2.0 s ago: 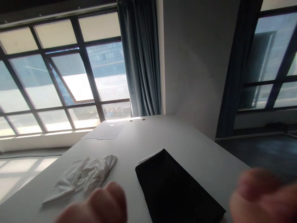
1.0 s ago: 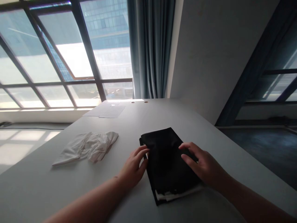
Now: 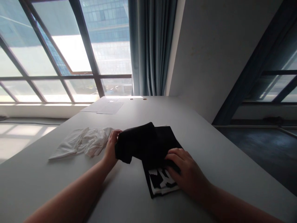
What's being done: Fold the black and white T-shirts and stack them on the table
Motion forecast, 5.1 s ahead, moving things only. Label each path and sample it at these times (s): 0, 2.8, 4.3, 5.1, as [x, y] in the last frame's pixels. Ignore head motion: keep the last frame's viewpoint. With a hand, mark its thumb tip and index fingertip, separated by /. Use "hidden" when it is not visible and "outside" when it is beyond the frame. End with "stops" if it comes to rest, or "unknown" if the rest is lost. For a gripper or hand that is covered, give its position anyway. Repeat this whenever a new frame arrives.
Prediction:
plain black T-shirt: [145, 144] [92, 126] stops
black T-shirt with yellow and white graphic: [160, 180] [169, 160] [161, 141] [148, 141]
left hand: [121, 138]/[122, 136] [106, 133]/[97, 123] [140, 145]/[140, 145] [141, 152]/[141, 137]
right hand: [171, 164]/[166, 162] [174, 174]/[166, 171] [177, 147]/[177, 136] [173, 156]/[165, 149]

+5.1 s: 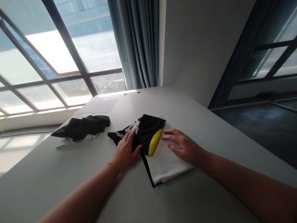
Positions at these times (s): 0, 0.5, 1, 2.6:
black T-shirt with yellow and white graphic: [142, 133] [142, 137] [138, 157] [88, 136]
left hand: [138, 145]/[137, 131] [132, 141]/[134, 139] unknown
right hand: [169, 144]/[162, 138] [171, 148]/[161, 143] [163, 177]/[151, 164] [167, 157]/[162, 158]

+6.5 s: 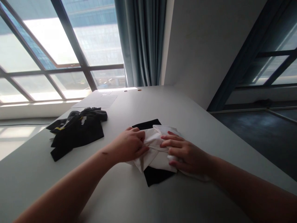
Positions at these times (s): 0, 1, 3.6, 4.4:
white T-shirt with pale yellow print: [157, 149] [154, 154] [79, 119] [79, 118]
black T-shirt with pink lettering: [157, 176] [157, 176] [157, 176] [158, 148]
left hand: [148, 149]/[140, 152] [139, 135]/[136, 139] [99, 114]/[88, 111] [118, 129]/[116, 123]
right hand: [168, 166]/[169, 162] [174, 154]/[175, 158] [162, 167]/[158, 168] [166, 143]/[167, 146]

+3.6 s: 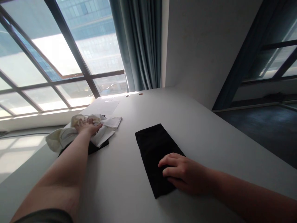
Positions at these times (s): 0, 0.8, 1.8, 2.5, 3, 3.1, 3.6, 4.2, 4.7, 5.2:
black T-shirt with pink lettering: [159, 156] [163, 155] hidden [163, 139] [152, 157] [149, 158] [152, 154] [156, 153] [156, 154] [156, 158]
left hand: [102, 122]/[92, 120] [122, 136]/[119, 130] [155, 162]/[154, 154] [152, 147]/[151, 142] unknown
right hand: [168, 177]/[164, 179] [170, 151]/[173, 154] unknown

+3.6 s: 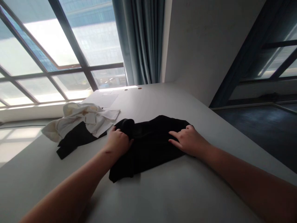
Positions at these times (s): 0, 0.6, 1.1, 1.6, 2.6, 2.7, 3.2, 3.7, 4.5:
black T-shirt with pink lettering: [148, 144] [152, 143] [152, 144] [152, 146] [153, 153] [153, 162] [98, 98] [82, 110] [76, 116]
left hand: [135, 140]/[127, 144] [135, 136]/[137, 135] [133, 132]/[133, 133] [132, 132]/[133, 131] [150, 158]/[153, 131] [152, 155]/[158, 140] [74, 64]/[73, 55] [90, 111]/[85, 108] [104, 117]/[104, 106]
right hand: [171, 140]/[171, 135] [170, 141]/[164, 136] [171, 141]/[168, 142] [169, 173]/[174, 177] [165, 149]/[165, 153] [169, 152]/[168, 156] [164, 153]/[160, 154] [166, 150]/[162, 152] [165, 146]/[162, 147]

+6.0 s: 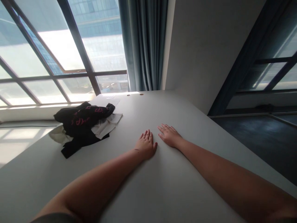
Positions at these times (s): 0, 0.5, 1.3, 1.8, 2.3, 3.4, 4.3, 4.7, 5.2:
left hand: [157, 143]/[152, 133] [150, 125]/[145, 120] [144, 123]/[142, 120] [148, 124]/[142, 118] [150, 124]/[144, 119] stops
right hand: [159, 134]/[158, 127] [157, 123]/[158, 119] [154, 126]/[154, 121] [154, 125]/[155, 120] [154, 125]/[156, 119] unknown

